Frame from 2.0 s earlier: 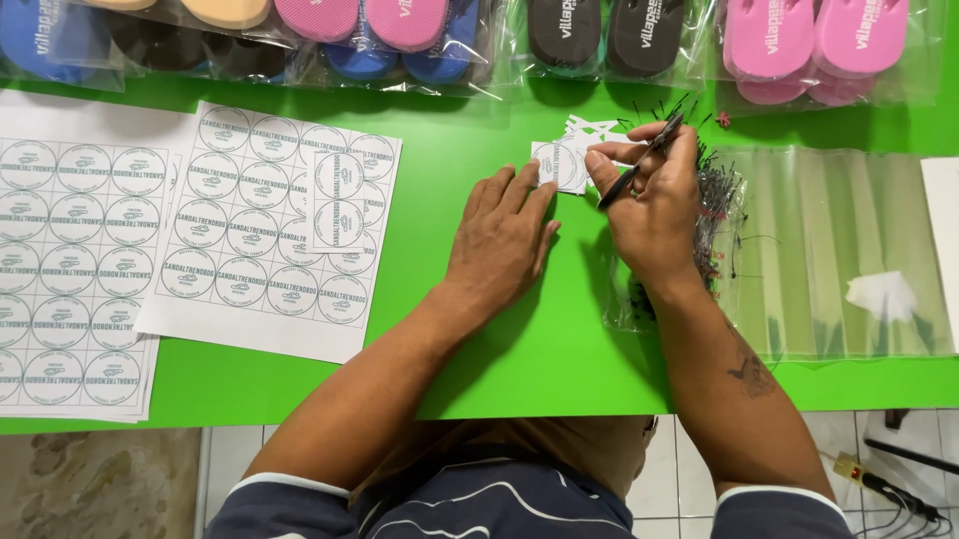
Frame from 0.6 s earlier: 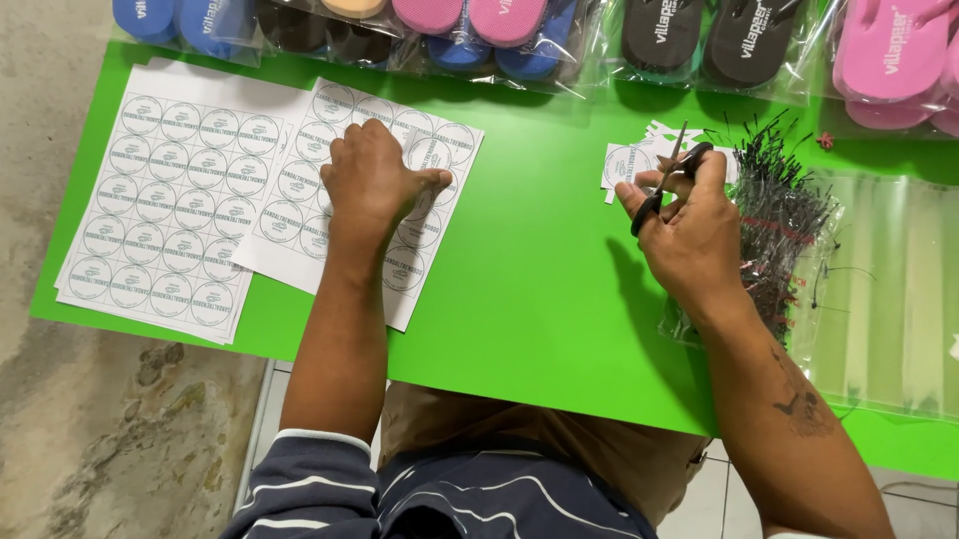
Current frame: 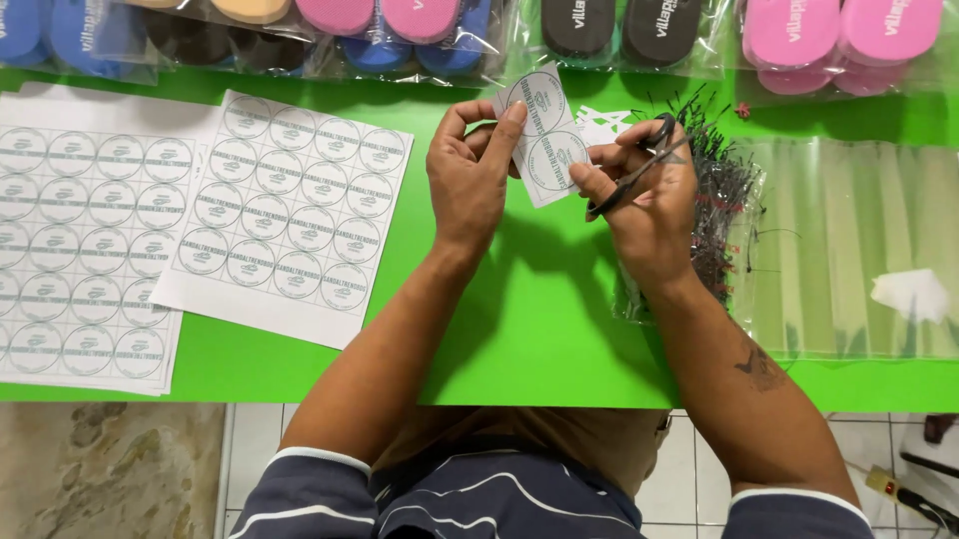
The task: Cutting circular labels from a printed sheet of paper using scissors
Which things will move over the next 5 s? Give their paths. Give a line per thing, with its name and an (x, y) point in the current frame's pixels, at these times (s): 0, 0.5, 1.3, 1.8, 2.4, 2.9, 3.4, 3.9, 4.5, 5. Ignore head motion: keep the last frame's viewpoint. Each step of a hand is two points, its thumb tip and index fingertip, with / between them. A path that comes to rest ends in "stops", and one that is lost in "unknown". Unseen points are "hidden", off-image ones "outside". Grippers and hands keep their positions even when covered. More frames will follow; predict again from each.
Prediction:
black-handled scissors: (653, 156) (675, 145) (689, 140) (554, 216) (555, 201) stops
printed paper label piece: (542, 135) (583, 168) (552, 111) (517, 89) (541, 114) stops
left hand: (520, 111)/(504, 119) (572, 166)/(572, 157) (543, 128)/(536, 135) (515, 111)/(505, 116) (537, 132)/(530, 138) stops
right hand: (578, 171)/(623, 141) (612, 134)/(659, 122) (636, 126)/(643, 125) (535, 220)/(540, 271) (535, 210)/(543, 263) (530, 208)/(542, 263) stops

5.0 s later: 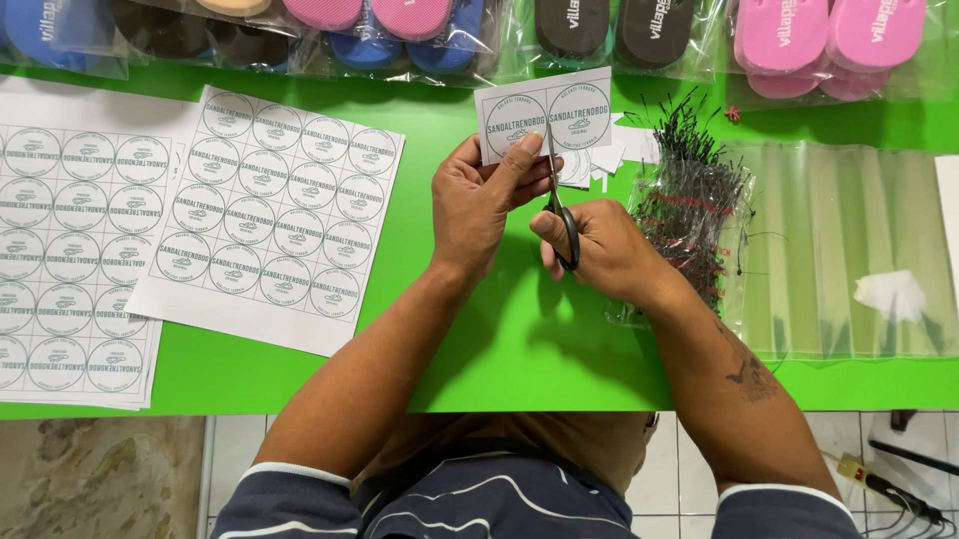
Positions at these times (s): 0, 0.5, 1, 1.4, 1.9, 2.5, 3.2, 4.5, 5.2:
printed paper label piece: (544, 117) (544, 116) (542, 115) (541, 115) (530, 122) (541, 133) (541, 130) (533, 136) (548, 149)
left hand: (542, 133)/(533, 139) (541, 131)/(531, 140) (540, 131)/(530, 140) (541, 132)/(531, 140) (523, 121)/(516, 135) (532, 130)/(523, 139) (533, 129)/(523, 140) (516, 120)/(508, 129) (536, 131)/(527, 137)

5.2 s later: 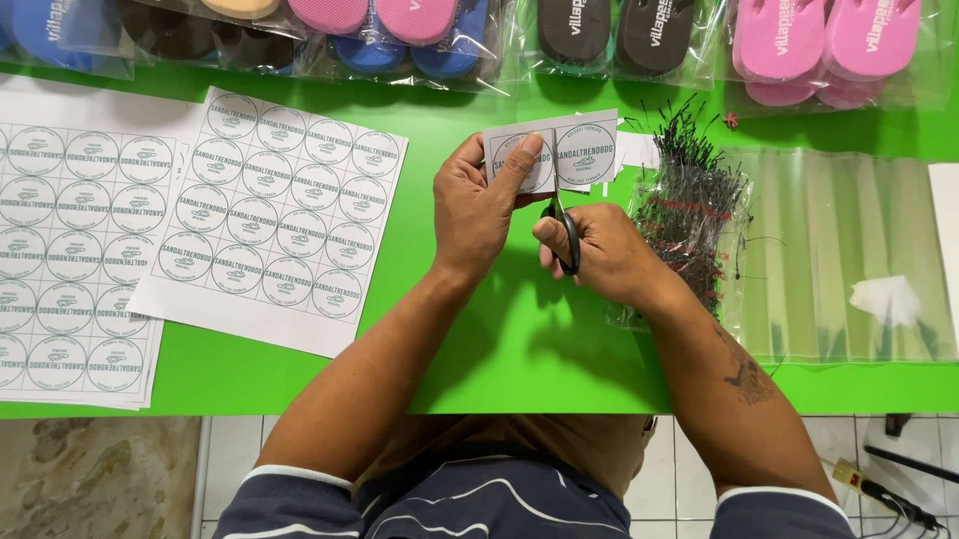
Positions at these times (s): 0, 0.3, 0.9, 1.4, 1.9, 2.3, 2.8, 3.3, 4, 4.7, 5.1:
left hand: (539, 135)/(531, 140) (538, 136)/(530, 139) (536, 134)/(527, 138) (534, 135)/(526, 139) (535, 135)/(527, 138) (534, 132)/(527, 141) (546, 140)/(536, 148) (543, 140)/(534, 147) (552, 151)/(525, 140) (553, 153)/(522, 132) (546, 153)/(513, 129)

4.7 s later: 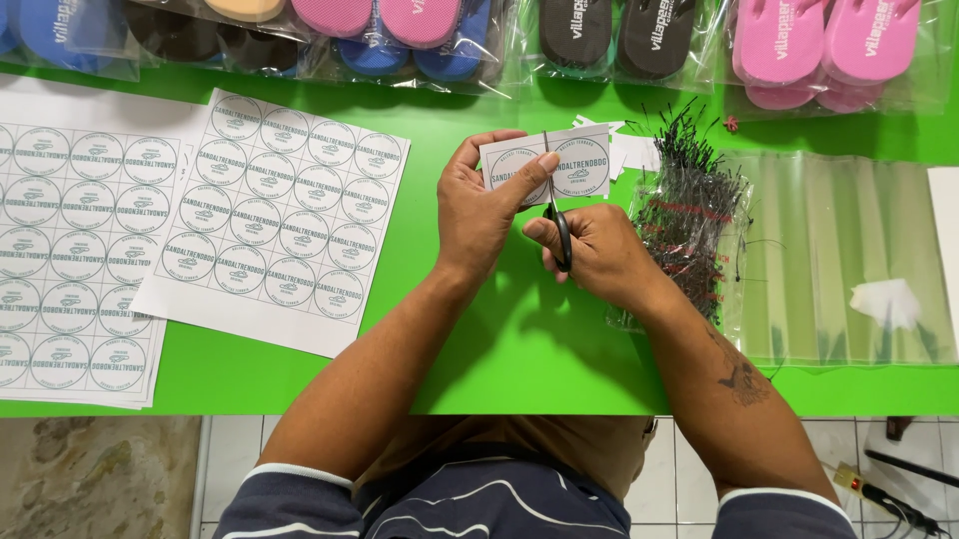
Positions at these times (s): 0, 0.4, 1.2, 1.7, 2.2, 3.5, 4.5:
black-handled scissors: (553, 204) (549, 213) (681, 155) (685, 158) (681, 164) (562, 210) (565, 206)
printed paper label piece: (547, 165) (567, 160) (572, 174) (585, 149) (565, 155) (534, 126) (539, 130)
square paper label with round logo: hidden (509, 173) (508, 178) (468, 185) (468, 185) hidden hidden
left hand: (553, 155)/(523, 134) (547, 155)/(514, 131) (519, 153)/(518, 155) (495, 166)/(473, 131) (559, 172)/(543, 178) (544, 141)/(536, 152) (550, 148)/(541, 159)
right hand: (525, 215)/(548, 266) (520, 224)/(549, 273) (603, 155)/(642, 135) (612, 157)/(645, 137) (600, 162)/(634, 138) (544, 214)/(545, 256) (548, 211)/(542, 260)

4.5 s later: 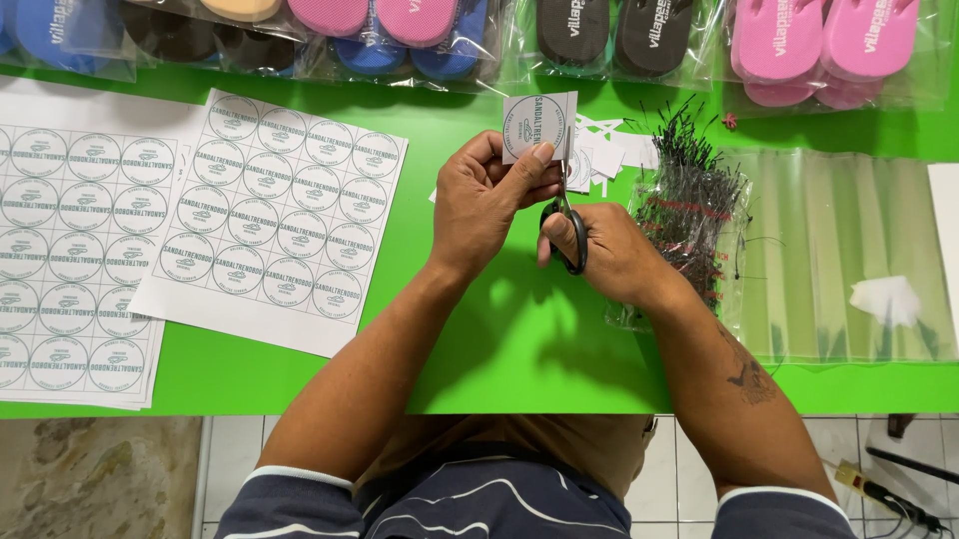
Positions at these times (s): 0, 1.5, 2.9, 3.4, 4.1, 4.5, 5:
printed paper label piece: (536, 129) (536, 126) (531, 125) (525, 128) (527, 147) stops

